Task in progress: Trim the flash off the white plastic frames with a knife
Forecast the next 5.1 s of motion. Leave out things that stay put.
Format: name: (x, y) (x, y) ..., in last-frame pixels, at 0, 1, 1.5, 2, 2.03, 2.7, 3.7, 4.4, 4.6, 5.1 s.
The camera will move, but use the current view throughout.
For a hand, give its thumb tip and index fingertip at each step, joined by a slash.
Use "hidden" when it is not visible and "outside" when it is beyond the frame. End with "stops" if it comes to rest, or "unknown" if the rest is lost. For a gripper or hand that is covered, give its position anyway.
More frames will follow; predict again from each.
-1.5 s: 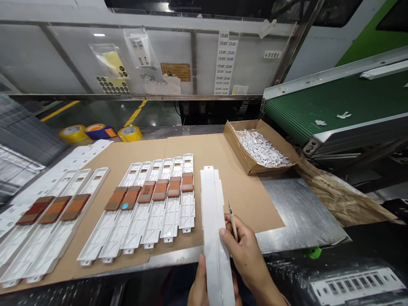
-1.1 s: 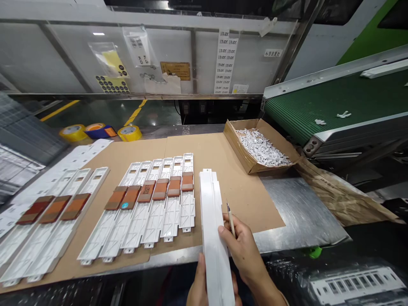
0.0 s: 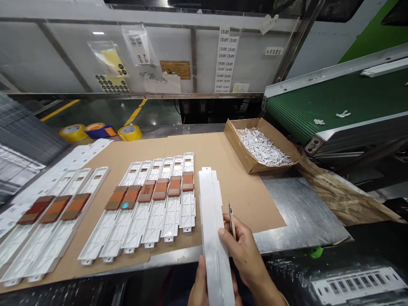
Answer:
long white plastic frame: (214, 238) (212, 237) (159, 209) (155, 214) (155, 214) (157, 215) (159, 215) (152, 214) (139, 218) (138, 218)
small trimming knife: (232, 224) (234, 224) (219, 270) (204, 281) (204, 281) (203, 285) (202, 290) (217, 263) (217, 256) (215, 253)
left hand: (203, 251)/(237, 285) (202, 245)/(234, 285) (155, 206)/(170, 192) (151, 208)/(159, 196) (151, 209)/(159, 196) (153, 210)/(161, 196) (156, 209)/(164, 193) (157, 213)/(168, 207) (159, 217)/(161, 213) (162, 216)/(160, 214)
right hand: (220, 225)/(215, 220) (221, 224)/(219, 216) (223, 273)/(214, 282) (207, 277)/(209, 302) (206, 277)/(210, 302) (203, 280)/(216, 305) (199, 284)/outside (219, 271)/(210, 258) (221, 265)/(214, 253) (219, 262)/(213, 250)

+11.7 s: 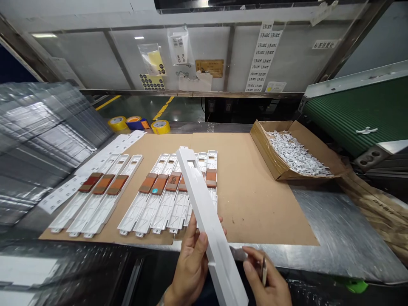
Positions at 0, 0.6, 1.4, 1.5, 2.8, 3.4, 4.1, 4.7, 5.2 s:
long white plastic frame: (208, 223) (211, 223) (220, 235) (220, 235) (221, 237) (222, 237) (202, 218) (187, 204) (184, 202)
small trimming knife: hidden (239, 241) (248, 253) (249, 254) (242, 300) (241, 296) (257, 266) (235, 282) (217, 282)
left hand: (203, 230)/(194, 210) (211, 242)/(207, 219) (209, 234)/(210, 213) (209, 233)/(210, 214) (211, 233)/(213, 215) (211, 236)/(211, 216) (197, 210)/(209, 203) (175, 197)/(188, 183) (175, 196)/(186, 182)

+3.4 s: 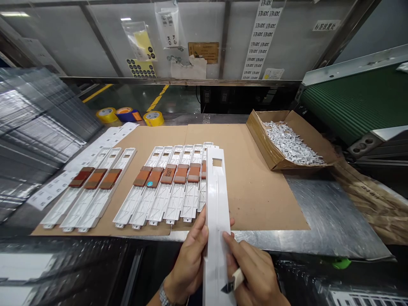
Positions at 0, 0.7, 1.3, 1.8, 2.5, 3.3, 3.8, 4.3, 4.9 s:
long white plastic frame: (218, 226) (198, 209) (182, 196) (180, 194) (181, 195) (181, 194) (181, 195) (174, 195) (167, 194)
small trimming knife: (236, 280) (252, 252) (230, 267) (212, 267) (212, 267) (211, 272) (221, 260) (237, 241) (234, 237)
left hand: (206, 225)/(207, 206) (192, 201)/(205, 193) (170, 189)/(183, 175) (170, 188)/(180, 174) (171, 190)/(180, 174) (169, 189)/(180, 176) (169, 190)/(183, 181) (183, 197)/(167, 182) (189, 198)/(166, 182)
right hand: (229, 258)/(225, 233) (242, 254)/(237, 236) (226, 277)/(216, 257) (214, 266)/(216, 285) (213, 265)/(218, 286) (210, 269)/(218, 289) (226, 262)/(220, 280) (240, 247)/(232, 242) (237, 243)/(232, 240)

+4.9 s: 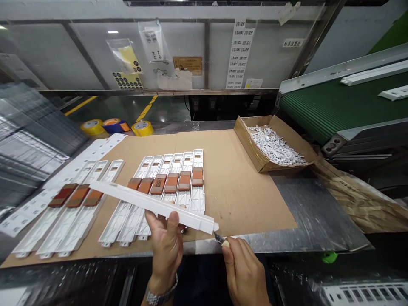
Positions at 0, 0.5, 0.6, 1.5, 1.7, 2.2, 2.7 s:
long white plastic frame: (153, 206) (151, 204) (151, 204) (173, 205) (206, 208) (235, 216) (234, 210)
small trimming knife: (224, 242) (225, 242) (225, 242) (247, 225) (261, 220) (258, 202) (246, 185)
left hand: (176, 208)/(153, 194) (178, 208)/(154, 193) (177, 208)/(155, 193) (187, 207)/(173, 193) (212, 219)/(209, 199) (229, 229)/(221, 210) (242, 212)/(238, 198)
right hand: (226, 249)/(222, 246) (227, 249)/(224, 246) (227, 248)/(224, 246) (249, 227)/(243, 230) (261, 223)/(254, 223) (257, 203)/(253, 197) (247, 184)/(247, 191)

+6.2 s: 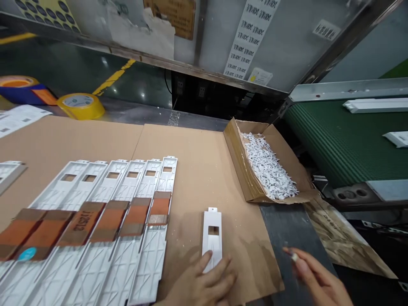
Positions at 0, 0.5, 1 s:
long white plastic frame: (211, 276) (205, 261) (201, 277)
small trimming knife: (293, 256) (291, 260) (214, 252)
left hand: (231, 295)/(229, 288) (204, 285)/(213, 253) (208, 303)/(205, 268)
right hand: (295, 262)/(287, 251) (295, 276)/(287, 255) (218, 256)/(219, 252)

